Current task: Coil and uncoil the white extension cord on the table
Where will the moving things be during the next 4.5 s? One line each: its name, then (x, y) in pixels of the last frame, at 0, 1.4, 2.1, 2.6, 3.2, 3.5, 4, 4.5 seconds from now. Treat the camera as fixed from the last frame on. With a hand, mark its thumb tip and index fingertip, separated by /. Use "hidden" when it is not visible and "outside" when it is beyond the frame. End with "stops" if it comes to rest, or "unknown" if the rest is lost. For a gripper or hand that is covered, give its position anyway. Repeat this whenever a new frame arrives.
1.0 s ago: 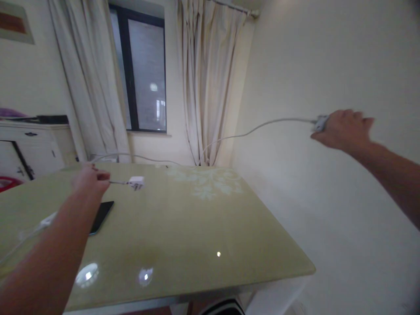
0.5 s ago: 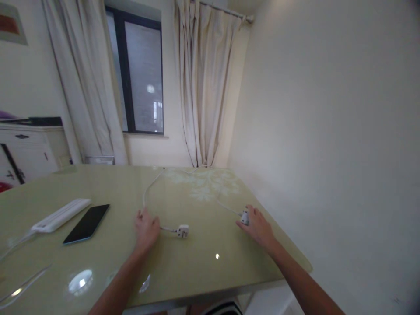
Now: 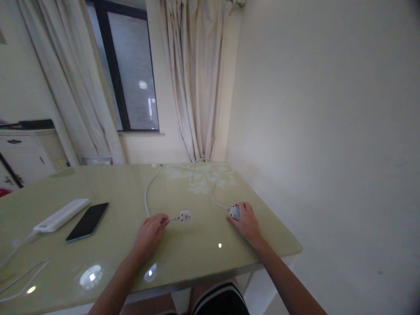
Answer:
white extension cord: (190, 168) (184, 185) (183, 190) (184, 189) (187, 189) (178, 193) (149, 217) (183, 176)
left hand: (168, 221)/(168, 222) (189, 205)/(191, 209) (182, 204)/(180, 204) (183, 201)/(181, 194) (184, 207)/(182, 210) (128, 208)/(123, 210) unknown
right hand: (230, 216)/(234, 207) (191, 207)/(192, 193) (195, 203)/(195, 205) (191, 209)/(194, 213) (206, 210)/(210, 204) (257, 187)/(261, 187) (321, 172)/(331, 176) (256, 149)/(256, 158)

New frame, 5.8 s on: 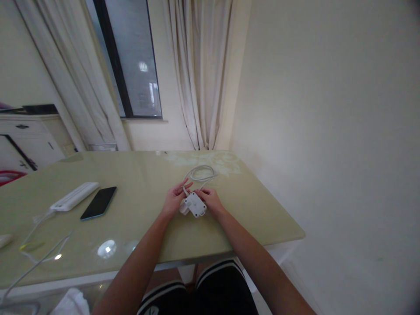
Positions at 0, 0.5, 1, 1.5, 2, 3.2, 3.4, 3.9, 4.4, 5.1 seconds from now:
white extension cord: (199, 179) (188, 174) (194, 180) (197, 182) (200, 183) (198, 184) (197, 186) stops
left hand: (190, 189)/(188, 178) (138, 187)/(146, 187) (161, 179)/(165, 180) (185, 189)/(188, 188) (183, 192)/(190, 183) (189, 196)/(193, 188) (187, 193)/(186, 194) (176, 190)/(183, 202) (173, 195)/(183, 204) (181, 187)/(184, 207)
right hand: (195, 190)/(195, 195) (217, 179)/(214, 176) (207, 183)/(204, 179) (197, 193)/(195, 187) (190, 200)/(188, 193) (193, 199)/(194, 202) (202, 186)/(197, 190) (189, 201)/(191, 197) (193, 197)/(190, 193) (203, 196)/(197, 189)

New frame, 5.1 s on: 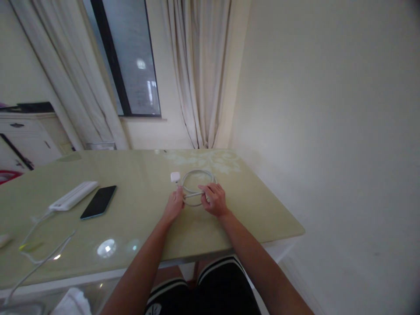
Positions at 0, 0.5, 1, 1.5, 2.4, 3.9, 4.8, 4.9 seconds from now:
white extension cord: (196, 185) (200, 183) (199, 182) (200, 182) (200, 181) (182, 198) (198, 173) (197, 175)
left hand: (182, 185)/(185, 205) (188, 189)/(186, 204) (182, 186)/(189, 198) (179, 194)/(181, 202) (193, 196)/(193, 183) unknown
right hand: (203, 194)/(198, 188) (185, 210)/(186, 196) (190, 202)/(183, 194) (208, 186)/(211, 174) (197, 191)/(192, 191) (248, 174)/(253, 172) (215, 160)/(213, 161) (217, 160)/(214, 164)

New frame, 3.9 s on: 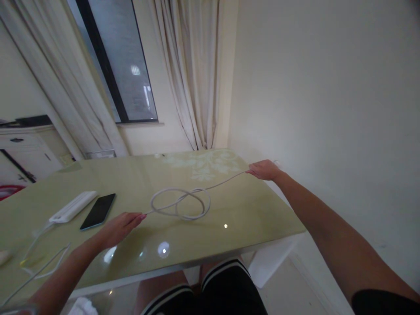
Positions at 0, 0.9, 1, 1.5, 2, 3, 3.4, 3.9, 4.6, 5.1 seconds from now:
white extension cord: (182, 202) (196, 175) (195, 177) (199, 180) (186, 185) (180, 185) (174, 188) (177, 187) (181, 189) (183, 187)
right hand: (246, 173)/(252, 171) (212, 161)/(211, 162) (214, 161)/(212, 165) (211, 173)/(208, 185) (189, 192)/(187, 193) (196, 185)/(193, 182) (193, 184)/(191, 188) (201, 182)/(206, 182) (207, 180)/(218, 175) (204, 186)/(208, 177)

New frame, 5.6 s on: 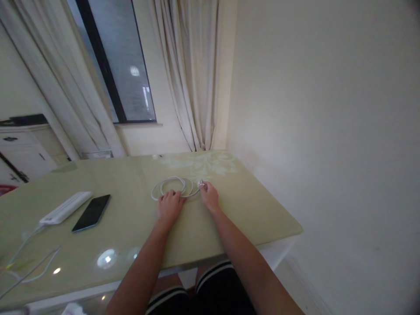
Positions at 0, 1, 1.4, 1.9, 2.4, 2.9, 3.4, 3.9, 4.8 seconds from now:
white extension cord: (175, 188) (137, 190) (137, 190) (137, 192) (161, 190) (179, 188) (183, 189) (188, 189) (191, 184)
left hand: (183, 198)/(180, 194) (197, 189)/(201, 190) (191, 191)/(194, 192) (165, 192)/(158, 184) (177, 192)/(173, 193) (186, 192)/(183, 182) (189, 192)/(190, 195) (205, 204)/(199, 202) (194, 198)/(188, 206)
right hand: (201, 185)/(201, 183) (188, 198)/(185, 196) (184, 208)/(178, 199) (199, 193)/(198, 183) (191, 197)/(189, 186) (197, 186)/(200, 190) (195, 186)/(195, 193) (208, 182)/(203, 186) (219, 173)/(219, 176)

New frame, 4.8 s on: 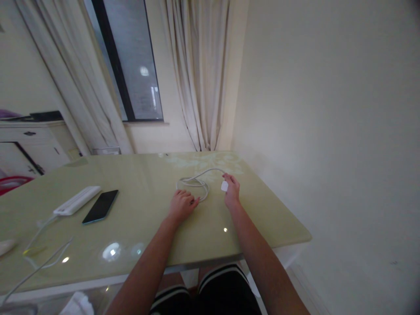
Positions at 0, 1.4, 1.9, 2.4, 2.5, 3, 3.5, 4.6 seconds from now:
white extension cord: (196, 183) (194, 185) (195, 186) (196, 187) (195, 187) (196, 190) (197, 194) (198, 205)
left hand: (199, 198)/(192, 205) (202, 195)/(203, 197) (182, 190)/(173, 186) (179, 188)/(180, 185) (177, 185)/(179, 186) (185, 191)/(184, 187) (178, 188)/(182, 193) (192, 194)/(193, 188)
right hand: (225, 174)/(224, 176) (210, 182)/(211, 185) (215, 178)/(215, 185) (220, 177)/(220, 182) (220, 177)/(220, 182) (217, 185)/(219, 182) (215, 193)/(213, 190) (213, 194)/(206, 189)

